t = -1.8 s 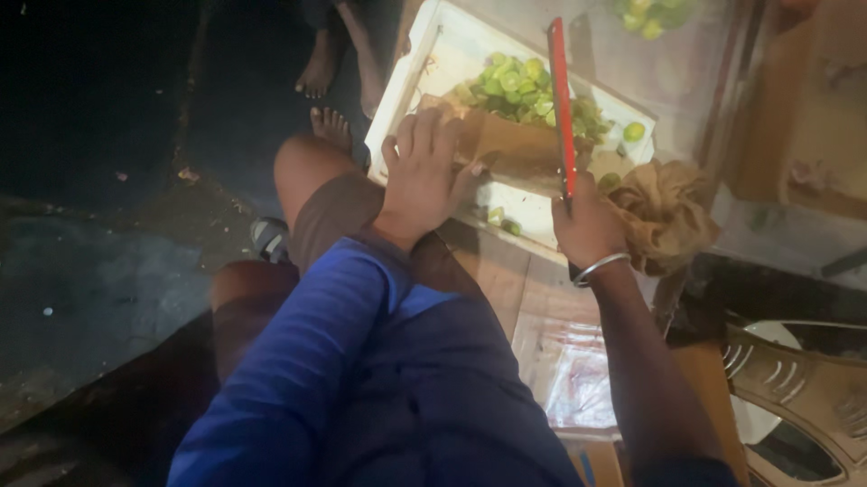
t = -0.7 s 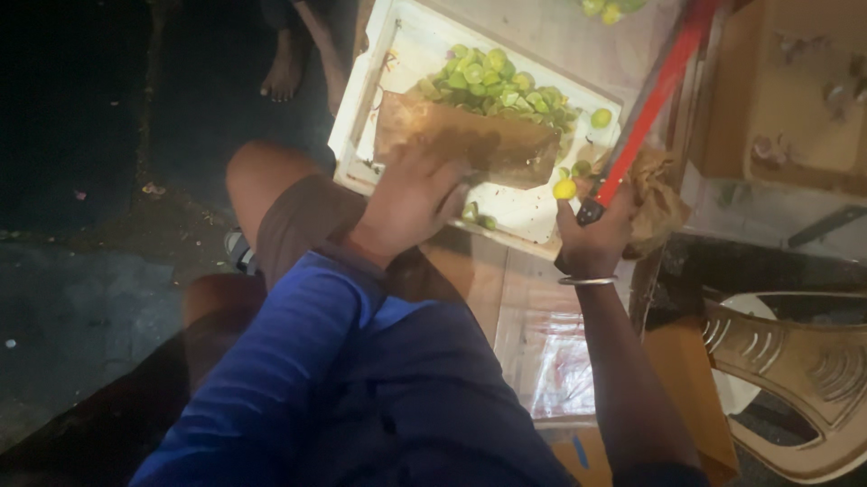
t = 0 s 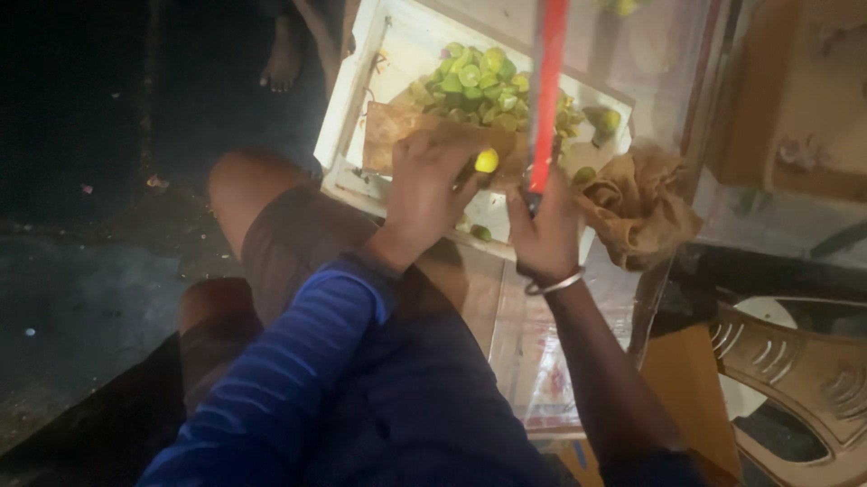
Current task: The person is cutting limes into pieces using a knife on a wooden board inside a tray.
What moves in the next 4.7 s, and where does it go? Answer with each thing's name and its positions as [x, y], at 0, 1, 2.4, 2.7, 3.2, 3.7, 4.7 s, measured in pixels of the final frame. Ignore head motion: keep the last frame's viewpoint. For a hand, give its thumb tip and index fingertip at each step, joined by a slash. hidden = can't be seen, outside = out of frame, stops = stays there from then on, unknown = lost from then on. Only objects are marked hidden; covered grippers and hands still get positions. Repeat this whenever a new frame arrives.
red-bladed knife: [545, 115] [482, 124] [484, 113] [483, 117] [483, 123] [501, 139] [474, 143]
yellow lime: [486, 161] [478, 162] [490, 163] [489, 165] [483, 164] [467, 160] [467, 162]
left hand: [479, 180]/[486, 140] [475, 180]/[472, 148] [479, 179]/[480, 160] [482, 177]/[479, 150] [466, 174]/[474, 146] [462, 178]/[463, 147] [461, 175]/[459, 154]
right hand: [513, 192]/[531, 166] [476, 216]/[498, 190] [479, 218]/[497, 202] [478, 228]/[497, 214] [481, 226]/[496, 211] [488, 207]/[489, 184] [472, 223]/[487, 204]

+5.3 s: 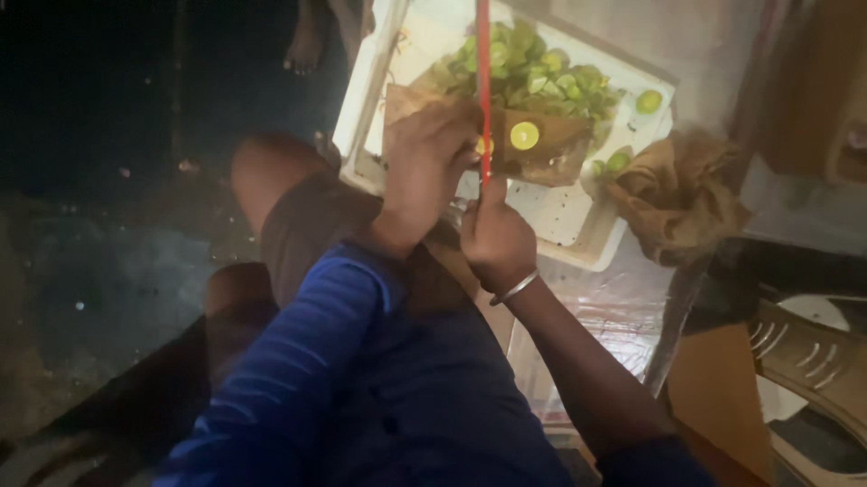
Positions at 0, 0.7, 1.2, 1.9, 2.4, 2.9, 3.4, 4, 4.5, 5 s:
red-bladed knife: [485, 101] [587, 128] [552, 125] [515, 113] [505, 122] [498, 90] [387, 91] [243, 219] [87, 359] [314, 123]
yellow lime: [482, 145] [527, 139] [517, 140] [504, 141] [506, 141] [509, 139] [349, 128] hidden hidden hidden
left hand: [473, 157]/[475, 129] [521, 154]/[537, 109] [492, 158]/[518, 136] [494, 161]/[502, 138] [497, 153]/[499, 136] [494, 156]/[501, 132] [342, 144]/[321, 111] [114, 238]/[88, 231] [128, 227]/[113, 230] [240, 159]/[228, 172]
right hand: [468, 206]/[489, 191] [542, 215]/[557, 212] [525, 197]/[537, 189] [500, 199]/[517, 185] [508, 224]/[527, 204] [491, 193]/[508, 169] [434, 207]/[441, 175] [261, 353]/[231, 327] [245, 404]/[203, 358] [438, 264]/[440, 237]

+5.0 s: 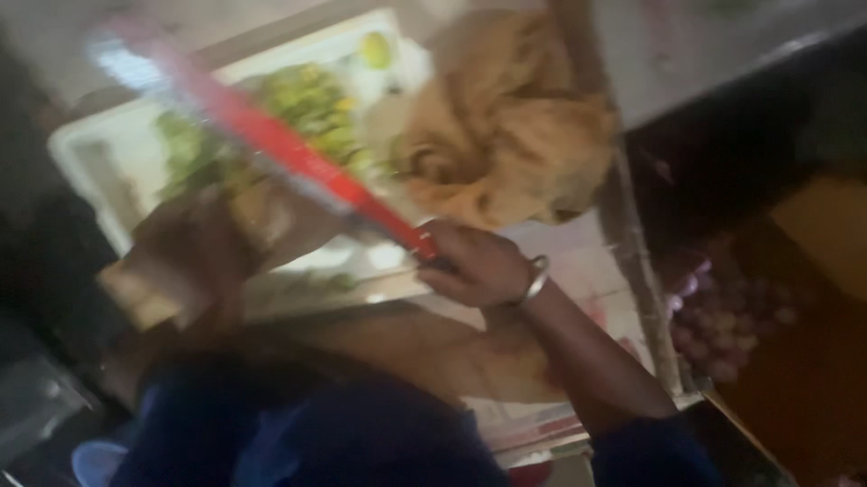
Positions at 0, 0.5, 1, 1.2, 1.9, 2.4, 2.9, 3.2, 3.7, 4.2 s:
red-bladed knife: [291, 156] [505, 129] [576, 74] [543, 70] [516, 27] [434, 63] [477, 20] [490, 30] [516, 92] [537, 121]
yellow-green lime: hidden hidden hidden hidden hidden hidden hidden hidden [494, 182] [475, 183]
left hand: [222, 198]/[211, 211] [299, 152]/[300, 135] [383, 226]/[354, 170] [404, 230]/[375, 176] [457, 258]/[446, 210] [450, 206]/[438, 165] [440, 196]/[423, 152] [439, 195]/[425, 161] [478, 206]/[496, 169] [469, 200]/[479, 165]
right hand: [428, 279]/[428, 252] [521, 242]/[525, 220] [531, 150]/[551, 120] [529, 153]/[536, 119] [498, 91]/[497, 23] [507, 135]/[499, 92] [518, 109]/[517, 66] [523, 120]/[526, 64] [483, 193]/[526, 138] [506, 204]/[522, 179]

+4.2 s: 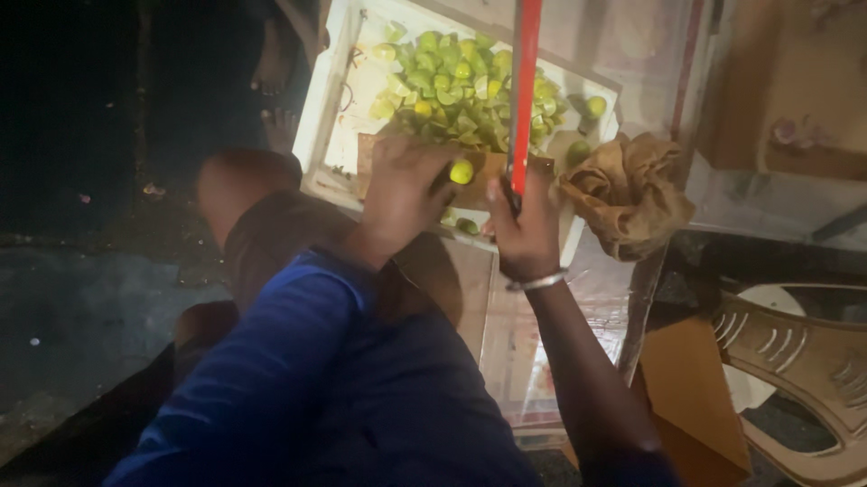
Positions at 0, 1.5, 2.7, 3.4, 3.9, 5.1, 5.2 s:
red-bladed knife: [523, 115] [451, 140] [443, 132] [439, 138] [438, 177] [488, 150] [485, 148]
yellow-green lime: [461, 172] [434, 165] [438, 167] [418, 166] [416, 169] hidden hidden
left hand: [454, 189]/[464, 154] [436, 181]/[437, 144] [434, 185]/[432, 154] [420, 185]/[416, 146] [414, 180]/[411, 151] [451, 167]/[467, 149] [446, 165]/[467, 147]
right hand: [490, 194]/[506, 172] [449, 224]/[459, 212] [441, 235]/[458, 223] [439, 229]/[454, 215] [450, 281]/[474, 258] [474, 239]/[485, 225] [469, 233]/[483, 222]

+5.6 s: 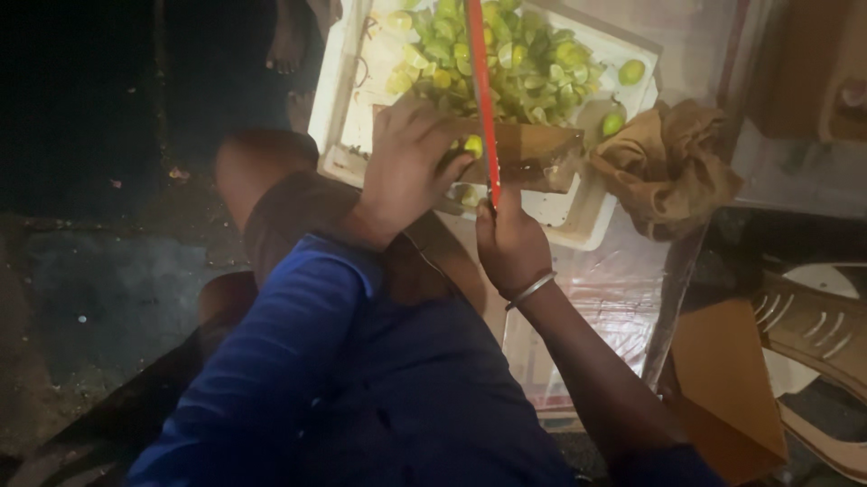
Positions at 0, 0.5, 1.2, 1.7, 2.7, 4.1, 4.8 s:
red-bladed knife: [485, 111] [482, 152] [487, 98] [485, 92] [646, 30] [493, 112] [481, 104]
green lime: [612, 123] [612, 123] [612, 123] [612, 123] [605, 110] [477, 160] [485, 164]
left hand: [466, 160]/[469, 122] [461, 159]/[467, 125] [441, 126]/[435, 100] [409, 132]/[395, 91] [431, 134]/[426, 122] [462, 171]/[478, 139] [465, 181]/[481, 152]
right hand: [480, 209]/[495, 196] [488, 265]/[510, 252] [477, 196]/[493, 186] [505, 191]/[512, 178] [597, 122]/[639, 71] [479, 225]/[504, 207] [481, 222]/[498, 212]

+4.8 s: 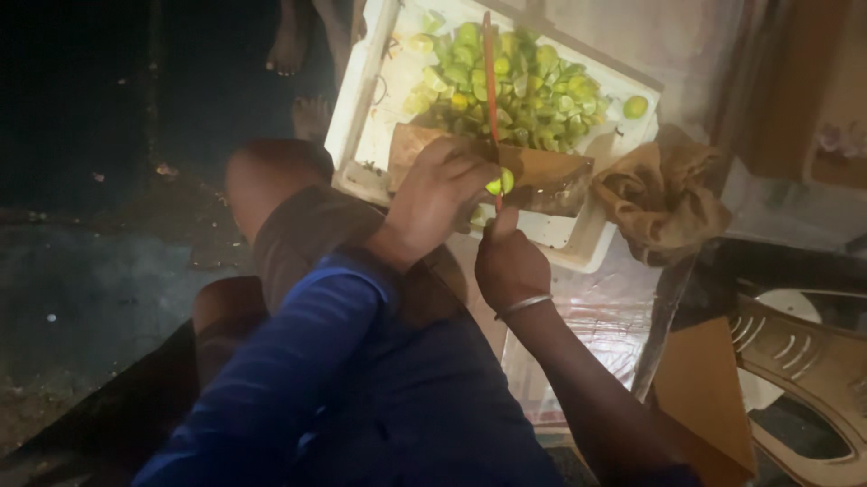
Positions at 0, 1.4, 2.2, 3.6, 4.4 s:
red-bladed knife: [493, 122] [476, 146] [525, 134] [508, 134] [515, 130]
green lime: [499, 181] [464, 165] [466, 157] [499, 176] [492, 161]
left hand: [478, 197]/[497, 170] [455, 177]/[461, 147] [461, 177]/[463, 133] [488, 190]/[498, 157] [481, 174]/[485, 141]
right hand: [487, 236]/[504, 226] [477, 237]/[494, 220] [496, 214]/[513, 203] [496, 234]/[519, 222] [493, 214]/[511, 205]

